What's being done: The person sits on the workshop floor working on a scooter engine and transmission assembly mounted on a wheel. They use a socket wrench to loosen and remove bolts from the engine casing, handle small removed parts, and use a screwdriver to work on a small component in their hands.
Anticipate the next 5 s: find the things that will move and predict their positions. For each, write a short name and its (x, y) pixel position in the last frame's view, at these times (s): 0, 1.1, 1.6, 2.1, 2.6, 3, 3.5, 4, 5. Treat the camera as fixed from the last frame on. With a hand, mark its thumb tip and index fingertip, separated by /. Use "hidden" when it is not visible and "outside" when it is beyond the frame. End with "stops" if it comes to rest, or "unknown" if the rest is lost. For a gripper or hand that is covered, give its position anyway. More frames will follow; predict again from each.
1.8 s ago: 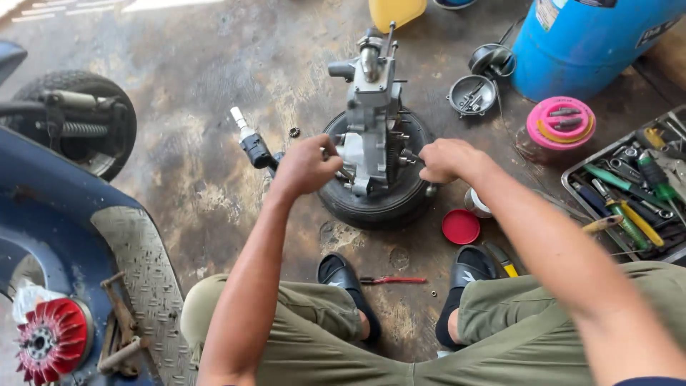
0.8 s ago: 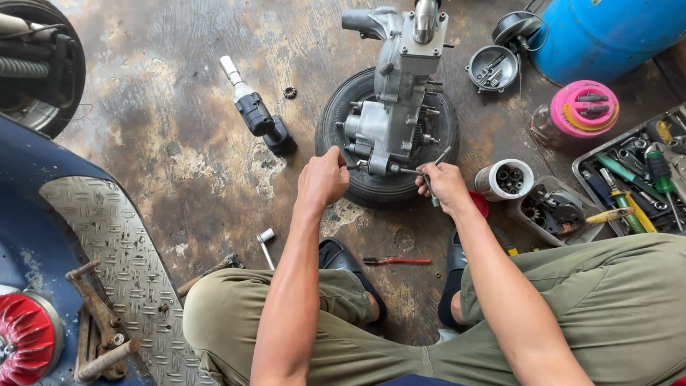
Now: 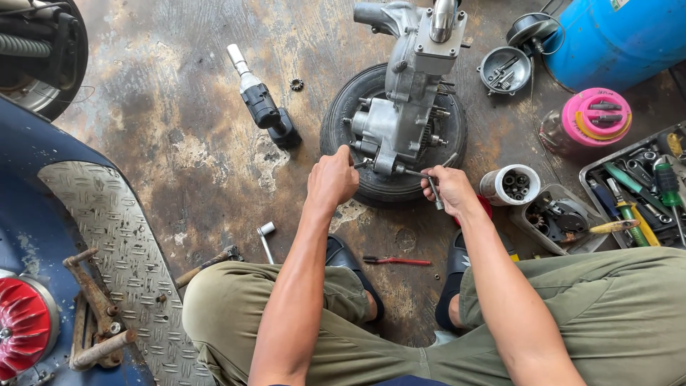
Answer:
left hand: (350, 170)/(348, 168) (356, 197)/(355, 187) (361, 188)/(359, 192) (364, 189)/(358, 192) (348, 192)/(360, 174) (358, 179)/(361, 166) (365, 153)/(363, 148) (362, 169)/(367, 163) (364, 163)/(368, 161)
right hand: (431, 170)/(424, 170) (423, 172)/(425, 172) (418, 172)/(428, 176) (416, 177)/(431, 180) (428, 186)/(427, 177) (427, 187)/(428, 177) stops

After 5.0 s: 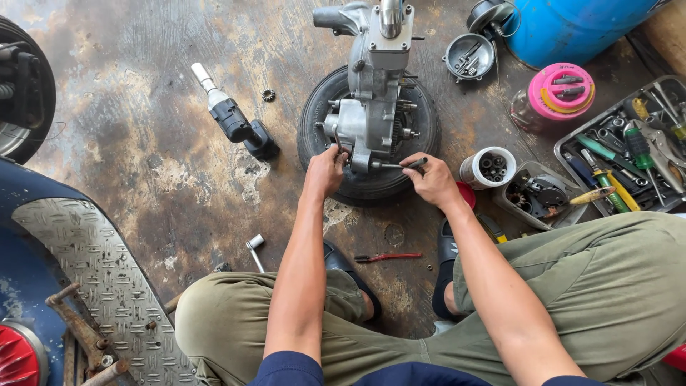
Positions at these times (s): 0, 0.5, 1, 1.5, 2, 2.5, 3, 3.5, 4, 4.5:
silver combination wrench: (339, 145) (334, 164) (336, 171) (334, 174) (336, 175) (338, 174) (337, 177) (335, 165) (330, 142) (326, 153)
left hand: (344, 156)/(348, 153) (342, 168)/(348, 157) (343, 169)/(348, 157) (344, 171)/(348, 159) (344, 171)/(347, 160) (344, 171)/(348, 159) (343, 171)/(346, 161) (343, 166)/(345, 157) stops
right hand: (404, 173)/(401, 167) (409, 165)/(405, 164) (408, 166)/(404, 164) (407, 166)/(403, 164) (404, 163)/(406, 157) (404, 164)/(406, 160) (402, 160)/(405, 161) (401, 162)/(408, 154) (403, 177)/(397, 172) (412, 172)/(414, 156)

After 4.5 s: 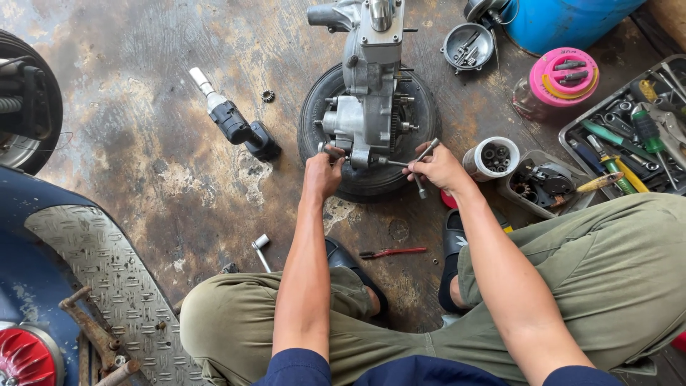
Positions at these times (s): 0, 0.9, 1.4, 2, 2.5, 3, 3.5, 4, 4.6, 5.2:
silver combination wrench: (328, 151) (336, 161) (331, 135) (329, 169) (329, 169) (327, 148) (329, 152) (330, 154) stops
Y-shaped socket wrench: (414, 165) (412, 164) (411, 162) (412, 164) (412, 164) (420, 183) (413, 219) (418, 214) (408, 220) (408, 220)
right hand: (415, 167)/(416, 150) (407, 164)/(411, 150) (407, 171)/(402, 162) (408, 164)/(412, 155) (404, 166)/(405, 158) (420, 188)/(415, 185) (410, 219)/(417, 212) (420, 207)/(426, 211) (378, 165)/(377, 170) (376, 167)/(375, 161)

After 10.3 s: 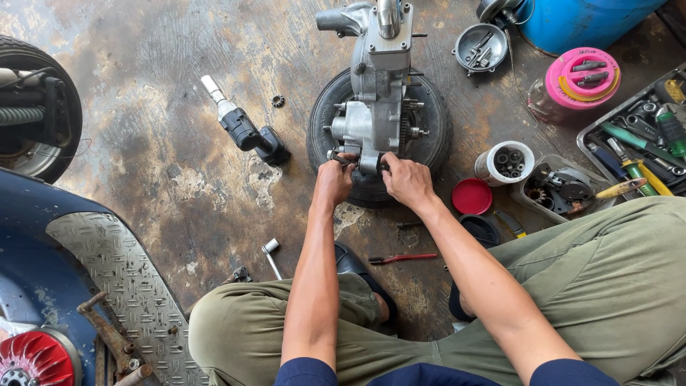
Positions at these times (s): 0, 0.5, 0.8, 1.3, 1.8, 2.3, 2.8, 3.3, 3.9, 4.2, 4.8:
silver combination wrench: (339, 158) (334, 156) (321, 145) (321, 142) (314, 147) (313, 149) (312, 148) (315, 147) stops
long engine bolt: (383, 165) (384, 165) (385, 167) (387, 166) (390, 166) (392, 168) (387, 169) (385, 167) (390, 169) (393, 168) (405, 161)
left hand: (352, 169)/(355, 159) (347, 165)/(351, 157) (343, 149)/(347, 138) (344, 144)/(349, 133) (335, 149)/(336, 138) (331, 147)/(331, 136) (333, 146)/(332, 135) (335, 146)/(335, 135) stops
right hand: (386, 173)/(384, 161) (386, 173)/(386, 162) (386, 174)/(387, 163) (390, 173)/(389, 164) (391, 170)/(390, 162) (396, 174)/(394, 166) (390, 173)/(388, 166) (385, 171)/(382, 164) (398, 174)/(398, 167) (402, 174)/(402, 167) (418, 169)/(420, 162)

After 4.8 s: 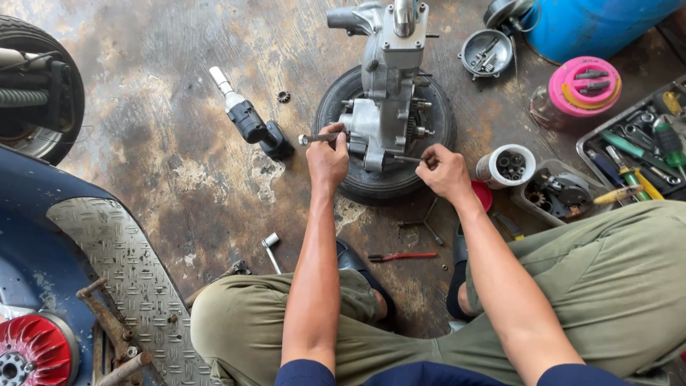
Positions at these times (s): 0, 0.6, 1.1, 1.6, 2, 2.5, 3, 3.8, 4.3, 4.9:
silver combination wrench: (322, 137) (341, 136) (366, 165) (366, 170) (369, 180) stops
long engine bolt: (409, 159) (445, 149) (464, 153) (458, 156) (451, 156) (447, 157) (449, 158) (449, 161) (450, 160) (445, 164)
left hand: (342, 135)/(343, 125) (376, 131)/(383, 116) (410, 155)/(418, 138) (404, 157)/(411, 138) (413, 161)/(413, 139) (415, 159)/(411, 147) (419, 161)/(414, 151) (420, 162)/(415, 152) stops
right hand: (422, 167)/(425, 160) (470, 152)/(468, 140) (490, 157)/(495, 143) (481, 160)/(487, 149) (476, 159)/(478, 151) (473, 165)/(477, 150) (473, 165)/(477, 151) (480, 158)/(473, 160) (480, 152)/(473, 167) (472, 159)/(462, 176)

